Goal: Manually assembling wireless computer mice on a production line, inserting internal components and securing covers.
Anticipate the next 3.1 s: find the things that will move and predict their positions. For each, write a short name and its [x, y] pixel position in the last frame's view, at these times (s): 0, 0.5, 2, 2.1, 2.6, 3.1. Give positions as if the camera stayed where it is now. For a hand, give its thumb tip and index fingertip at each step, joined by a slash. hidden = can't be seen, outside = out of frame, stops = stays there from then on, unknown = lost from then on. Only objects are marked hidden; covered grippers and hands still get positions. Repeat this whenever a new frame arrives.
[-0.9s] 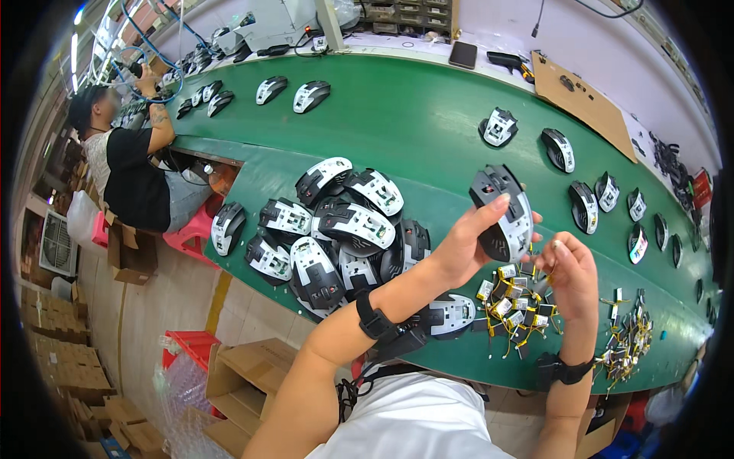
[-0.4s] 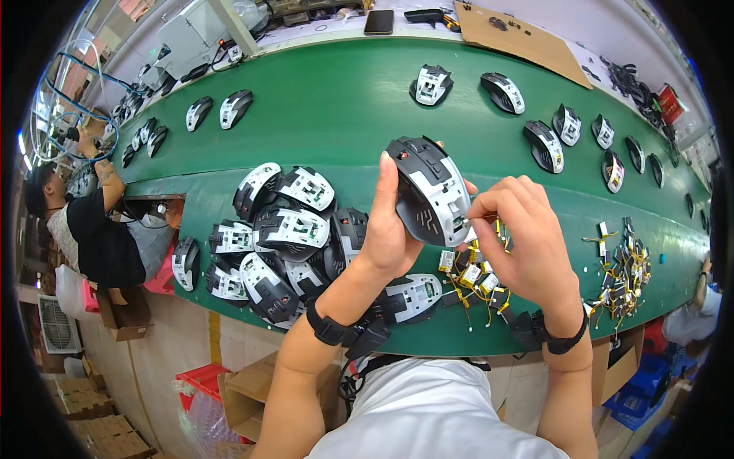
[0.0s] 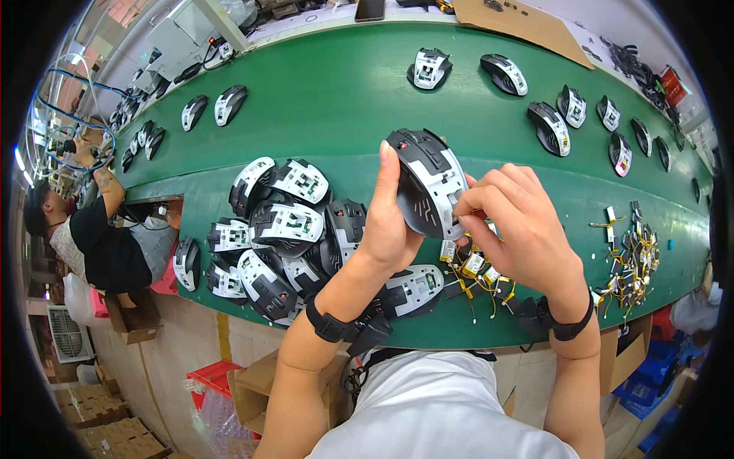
black and white computer mouse: [429, 184] [412, 180] [415, 192] [407, 180] [453, 189] [434, 170]
small silver and yellow wired battery: hidden hidden hidden hidden [502, 206] [486, 207]
left hand: [378, 140]/[450, 149] [362, 145]/[435, 147] [364, 226]/[414, 124] [343, 188]/[408, 118] [390, 148]/[455, 151] [394, 146]/[446, 151]
right hand: [468, 225]/[472, 214] [458, 240]/[460, 221] [454, 231]/[427, 214] [462, 237]/[438, 214] [499, 208]/[502, 175] [457, 198]/[456, 170]

